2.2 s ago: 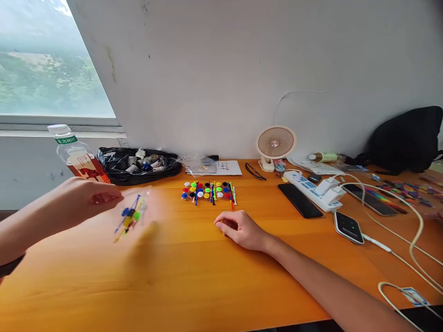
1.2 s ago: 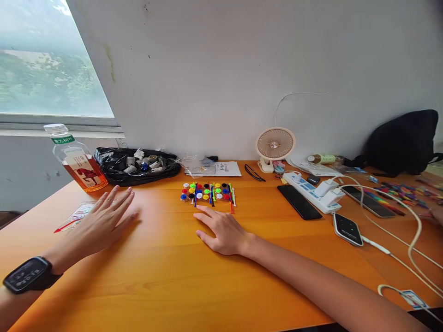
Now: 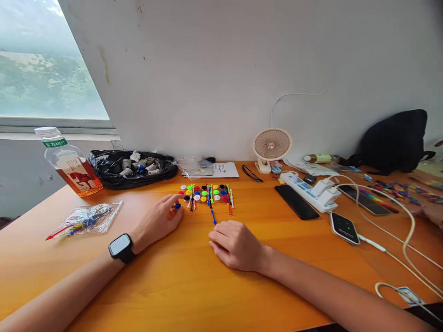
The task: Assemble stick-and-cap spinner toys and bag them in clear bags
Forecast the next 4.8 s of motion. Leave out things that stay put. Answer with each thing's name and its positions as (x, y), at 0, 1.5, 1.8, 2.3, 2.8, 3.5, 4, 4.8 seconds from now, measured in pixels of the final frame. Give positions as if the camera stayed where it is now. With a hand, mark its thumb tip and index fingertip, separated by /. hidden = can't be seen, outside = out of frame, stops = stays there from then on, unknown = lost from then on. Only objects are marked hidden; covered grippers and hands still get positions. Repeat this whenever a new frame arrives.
blue cap: (176, 206) (212, 227) (212, 226) (214, 231) (213, 231) (211, 228) stops
blue arrow stick: (214, 217) (210, 225) (212, 224) (213, 225) (213, 229) (211, 227) stops
left hand: (182, 209)/(186, 198) (201, 224)/(207, 213) (203, 228)/(205, 228) (202, 227)/(208, 226) (204, 233)/(211, 231) (202, 232)/(208, 233) (202, 229)/(207, 217) (186, 208)/(194, 197)
right hand: (212, 242)/(213, 245) (217, 222)/(215, 224) (217, 223)/(215, 223) (219, 226)/(217, 231) (222, 232)/(218, 237) (219, 227)/(217, 233) (221, 214)/(218, 211) (225, 208)/(223, 220)

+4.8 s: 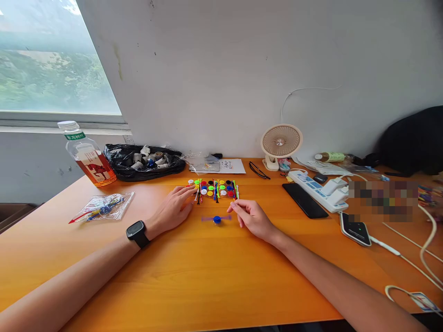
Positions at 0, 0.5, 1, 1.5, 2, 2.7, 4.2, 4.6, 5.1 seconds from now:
blue cap: (217, 219) (217, 219) (217, 219) (217, 219) (221, 214) hidden hidden hidden (273, 210)
blue arrow stick: (217, 219) (217, 219) (217, 219) (217, 219) (219, 212) (226, 210) hidden (271, 201) (274, 210)
black cap: hidden hidden hidden hidden hidden hidden hidden (206, 224) (215, 228)
black arrow stick: hidden hidden (199, 195) (197, 198) (197, 195) (197, 201) (225, 223) (225, 222) (230, 223)
left hand: (194, 201)/(201, 191) (189, 197)/(199, 193) (198, 205)/(199, 205) (195, 203)/(195, 205) (194, 199)/(193, 203) (190, 206)/(205, 206) (227, 225)/(231, 223) (215, 227)/(218, 220) (221, 235)/(224, 231)
right hand: (231, 203)/(229, 214) (229, 205)/(227, 217) (228, 209)/(227, 219) (225, 218)/(222, 221) (224, 224)/(221, 223) (228, 217)/(230, 219) (249, 204)/(244, 205) (243, 207)/(242, 207) (227, 223)/(230, 224)

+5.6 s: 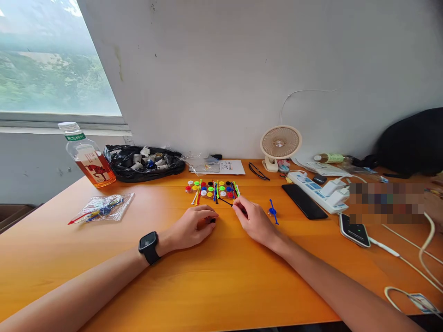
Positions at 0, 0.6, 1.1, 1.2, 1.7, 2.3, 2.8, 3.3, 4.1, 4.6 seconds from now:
black arrow stick: (227, 202) (220, 213) (215, 218) (215, 218) (218, 220) stops
left hand: (216, 223)/(222, 221) (217, 224)/(219, 209) (216, 223)/(218, 219) (216, 223)/(217, 220) (217, 223)/(219, 221) (216, 225)/(218, 225) (213, 219)/(215, 211) (214, 223)/(226, 219) (203, 201)/(207, 200) (191, 197)/(195, 186)
right hand: (234, 207)/(235, 211) (227, 213)/(226, 215) (224, 220)/(219, 225) (225, 220)/(218, 225) (227, 221)/(218, 223) (228, 222)/(219, 227) (230, 208)/(228, 198) (227, 212)/(226, 211) (236, 197)/(233, 209) (231, 210)/(230, 214)

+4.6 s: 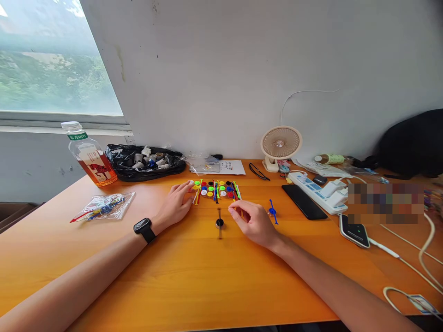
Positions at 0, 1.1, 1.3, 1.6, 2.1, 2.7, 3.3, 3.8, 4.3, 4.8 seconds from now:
black arrow stick: (220, 222) (220, 222) (220, 222) (220, 222) (220, 222) (218, 216) (251, 219) (278, 222) stops
red arrow stick: hidden hidden hidden hidden hidden (196, 195) (216, 220) (220, 211) (222, 208) (220, 217)
left hand: (192, 196)/(196, 185) (197, 198)/(198, 197) (198, 198)/(199, 196) (192, 197)/(193, 199) (191, 192)/(191, 195) (198, 199)/(197, 199) (215, 222)/(217, 224) (210, 214)/(221, 214) (217, 219)/(216, 209) (219, 222)/(220, 219)
right hand: (231, 210)/(230, 214) (228, 214)/(228, 218) (228, 215)/(227, 219) (228, 216)/(227, 220) (229, 215)/(227, 220) (220, 237)/(223, 237) (242, 207)/(243, 212) (233, 210)/(228, 215) (232, 208)/(228, 210) (226, 216)/(224, 218)

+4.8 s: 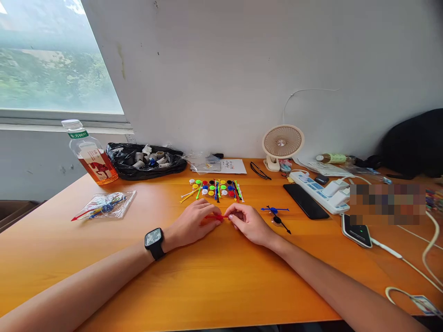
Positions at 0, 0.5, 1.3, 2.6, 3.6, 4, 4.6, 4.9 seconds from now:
yellow arrow stick: (188, 196) (188, 196) (188, 196) (192, 195) (193, 192) (194, 195) (192, 184) (188, 183)
left hand: (220, 221)/(222, 219) (221, 222)/(223, 222) (222, 228)/(222, 224) (192, 197)/(193, 196) (189, 196)/(187, 199) (198, 200)/(200, 192) (192, 187)/(196, 190) (190, 183)/(192, 184)
right hand: (228, 215)/(225, 217) (230, 216)/(227, 219) (230, 212)/(228, 215) (235, 202)/(237, 215) (233, 205)/(237, 218) (231, 208)/(236, 220) (230, 210)/(237, 223) (230, 210)/(238, 224)

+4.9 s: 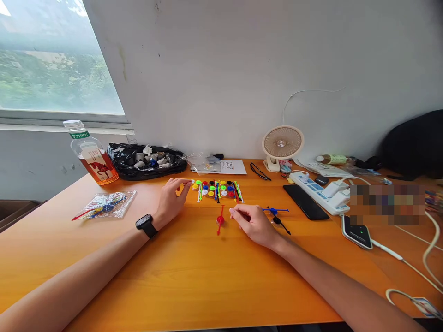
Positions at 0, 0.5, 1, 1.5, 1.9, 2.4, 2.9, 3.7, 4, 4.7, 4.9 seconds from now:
red cap: (221, 219) (221, 219) (221, 220) (238, 215) (250, 211) (264, 206) stops
red arrow stick: (221, 219) (221, 219) (219, 218) (214, 220) (237, 214) (266, 206) stops
yellow cap: (195, 186) (195, 186) (195, 186) (191, 187) (191, 191) (193, 202) (218, 220) stops
yellow arrow stick: (188, 183) (187, 185) hidden hidden hidden hidden (207, 219) (215, 213) (218, 212) (221, 216) (221, 216)
left hand: (190, 183)/(192, 184) (187, 186)/(188, 186) (185, 187)/(187, 188) (183, 189)/(186, 189) (183, 189)/(184, 194) (185, 196)/(182, 205) (202, 218)/(212, 220) (211, 213)/(217, 213) (213, 213)/(218, 213) (214, 220)/(216, 220) (215, 219)/(218, 218)
right hand: (230, 209)/(238, 224) (226, 220)/(226, 229) (227, 222)/(227, 230) (224, 232)/(218, 227) (243, 206)/(251, 211) (229, 221)/(239, 225) (224, 228)/(221, 216) (223, 221)/(220, 211) (225, 215)/(222, 214) (228, 216)/(225, 220) (227, 216)/(225, 220)

